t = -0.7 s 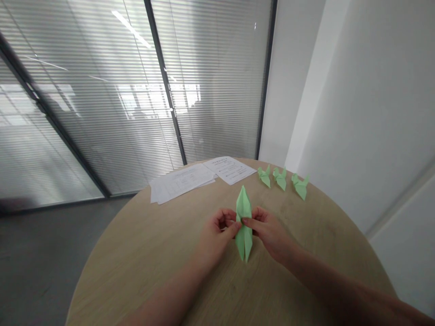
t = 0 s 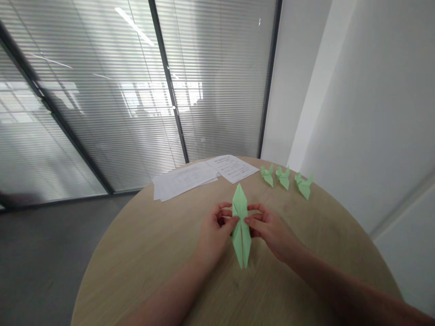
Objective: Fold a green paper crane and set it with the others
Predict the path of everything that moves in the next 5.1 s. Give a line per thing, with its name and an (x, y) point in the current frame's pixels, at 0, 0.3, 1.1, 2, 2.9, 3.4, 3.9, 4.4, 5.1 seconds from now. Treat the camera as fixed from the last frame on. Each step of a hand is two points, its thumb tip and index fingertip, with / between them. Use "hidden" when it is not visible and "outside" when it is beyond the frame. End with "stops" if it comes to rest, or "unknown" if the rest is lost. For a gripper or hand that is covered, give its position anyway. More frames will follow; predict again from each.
left hand: (241, 216)/(232, 208) (240, 216)/(231, 212) (243, 216)/(234, 217) (245, 219)/(234, 214) (245, 218)/(240, 218) (245, 218)/(239, 214) (244, 217)/(239, 217) (245, 222)/(242, 218) (246, 219)/(238, 219)
right hand: (242, 219)/(246, 213) (243, 219)/(252, 216) (244, 217)/(248, 212) (243, 218)/(249, 219) (241, 225)/(243, 224) (241, 224)/(241, 223) (242, 223)/(242, 221) (241, 223)/(248, 221) (243, 224)/(248, 222)

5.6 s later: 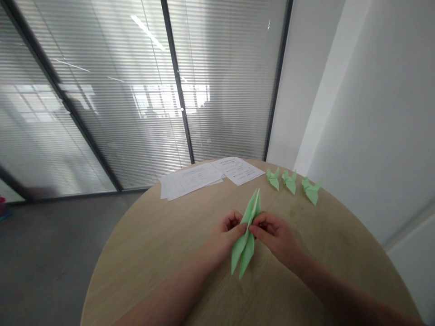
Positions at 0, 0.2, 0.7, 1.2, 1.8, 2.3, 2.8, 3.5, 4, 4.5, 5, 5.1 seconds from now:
green paper crane: (247, 233) (245, 234) (247, 223) (245, 221) (246, 225) (245, 223) (244, 222) (247, 221) (247, 228) (249, 235) (245, 248) (246, 249)
left hand: (253, 224)/(243, 229) (252, 224)/(240, 229) (251, 226)/(240, 227) (247, 222)/(242, 227) (245, 222)/(244, 229) (245, 217)/(240, 222) (247, 218)/(239, 218) (245, 218)/(243, 223) (248, 221)/(243, 214) (249, 222)/(247, 228) (249, 223)/(248, 234) (249, 221)/(248, 235)
right hand: (247, 228)/(252, 231) (248, 228)/(251, 231) (249, 231)/(248, 228) (249, 227)/(253, 227) (249, 224)/(248, 223) (247, 224)/(248, 224) (246, 225)/(248, 223) (247, 222)/(247, 226) (246, 222)/(245, 225) (243, 228)/(240, 234) (240, 236)/(247, 249) (240, 238)/(247, 250)

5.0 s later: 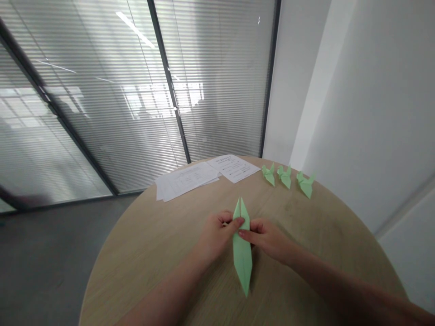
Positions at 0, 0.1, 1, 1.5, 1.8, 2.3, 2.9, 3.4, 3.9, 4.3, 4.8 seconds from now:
green paper crane: (242, 244) (242, 246) (244, 252) (243, 242) (249, 224) (248, 230) (243, 224) (239, 225) (240, 216) (239, 221) (243, 207)
left hand: (244, 219)/(244, 231) (244, 218)/(244, 231) (244, 216)/(244, 225) (214, 194)/(218, 195) (237, 218)/(245, 214) (242, 228)/(251, 224) (240, 215)/(238, 224) (235, 214)/(232, 217) (240, 213)/(244, 211) (236, 213)/(229, 196) (239, 220)/(243, 217)
right hand: (236, 233)/(244, 245) (236, 234)/(244, 246) (235, 242)/(246, 251) (237, 233)/(242, 243) (249, 208)/(245, 218) (246, 213)/(241, 222) (243, 219)/(243, 218) (240, 218)/(241, 211) (245, 216)/(235, 213) (246, 223)/(234, 213) (245, 220)/(239, 215)

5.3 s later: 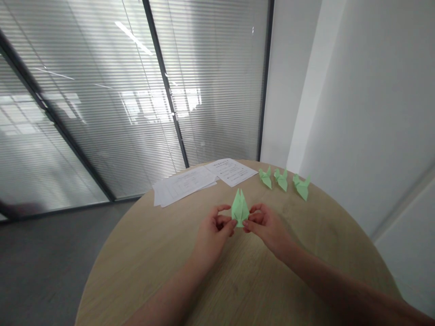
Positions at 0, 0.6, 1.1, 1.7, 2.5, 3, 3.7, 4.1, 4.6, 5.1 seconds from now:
left hand: (236, 221)/(231, 211) (234, 217)/(229, 205) (236, 222)/(237, 215) (231, 222)/(238, 224) (237, 221)/(231, 213) (241, 229)/(233, 205) (239, 221)/(234, 218) (244, 226)/(242, 217) (242, 225)/(244, 224) (239, 223)/(242, 227)
right hand: (241, 224)/(247, 216) (238, 227)/(239, 209) (242, 220)/(247, 198) (244, 218)/(241, 205) (241, 223)/(240, 203) (241, 222)/(239, 206) (240, 225)/(249, 225) (242, 224)/(241, 222) stops

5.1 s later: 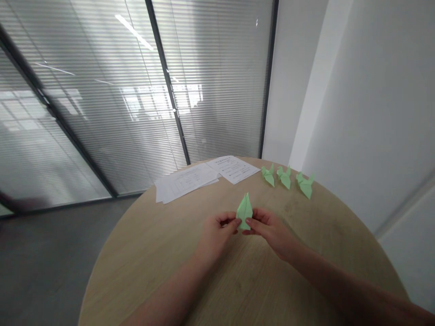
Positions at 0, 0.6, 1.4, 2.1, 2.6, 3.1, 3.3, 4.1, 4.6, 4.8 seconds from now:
green paper crane: (245, 213) (244, 213) (244, 216) (243, 216) (242, 214) (240, 215) (241, 216) (243, 216) (241, 221) (241, 220)
left hand: (243, 220)/(245, 224) (246, 221)/(233, 213) (240, 219)/(243, 221) (238, 219)/(238, 217) (240, 217)/(246, 216) (241, 218)/(246, 217) (241, 220)/(244, 212) (240, 218)/(241, 218) (242, 220)/(236, 222) (242, 219)/(229, 220)
right hand: (244, 219)/(241, 219) (243, 222)/(246, 217) (248, 220)/(248, 221) (244, 219)/(250, 208) (243, 223)/(238, 222) (245, 223)/(242, 222) (244, 222)/(251, 214) (246, 220)/(247, 215) (250, 220)/(245, 222) (245, 218)/(246, 214)

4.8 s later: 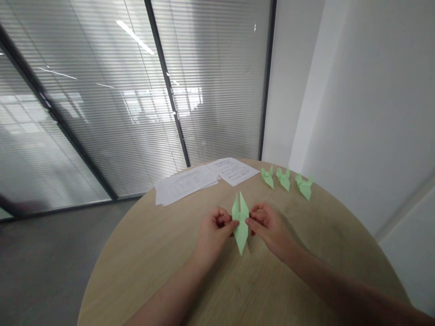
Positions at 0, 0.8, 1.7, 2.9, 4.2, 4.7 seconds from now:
green paper crane: (241, 223) (245, 224) (248, 242) (243, 238) (244, 235) (246, 228)
left hand: (242, 221)/(229, 223) (244, 221)/(241, 225) (236, 219)/(234, 214) (232, 217)/(232, 213) (236, 214)/(235, 220) (244, 223)/(241, 226)
right hand: (245, 221)/(245, 216) (241, 225)/(243, 229) (243, 240)/(241, 242) (238, 239)/(243, 242) (238, 235)/(243, 240) (243, 223)/(242, 223)

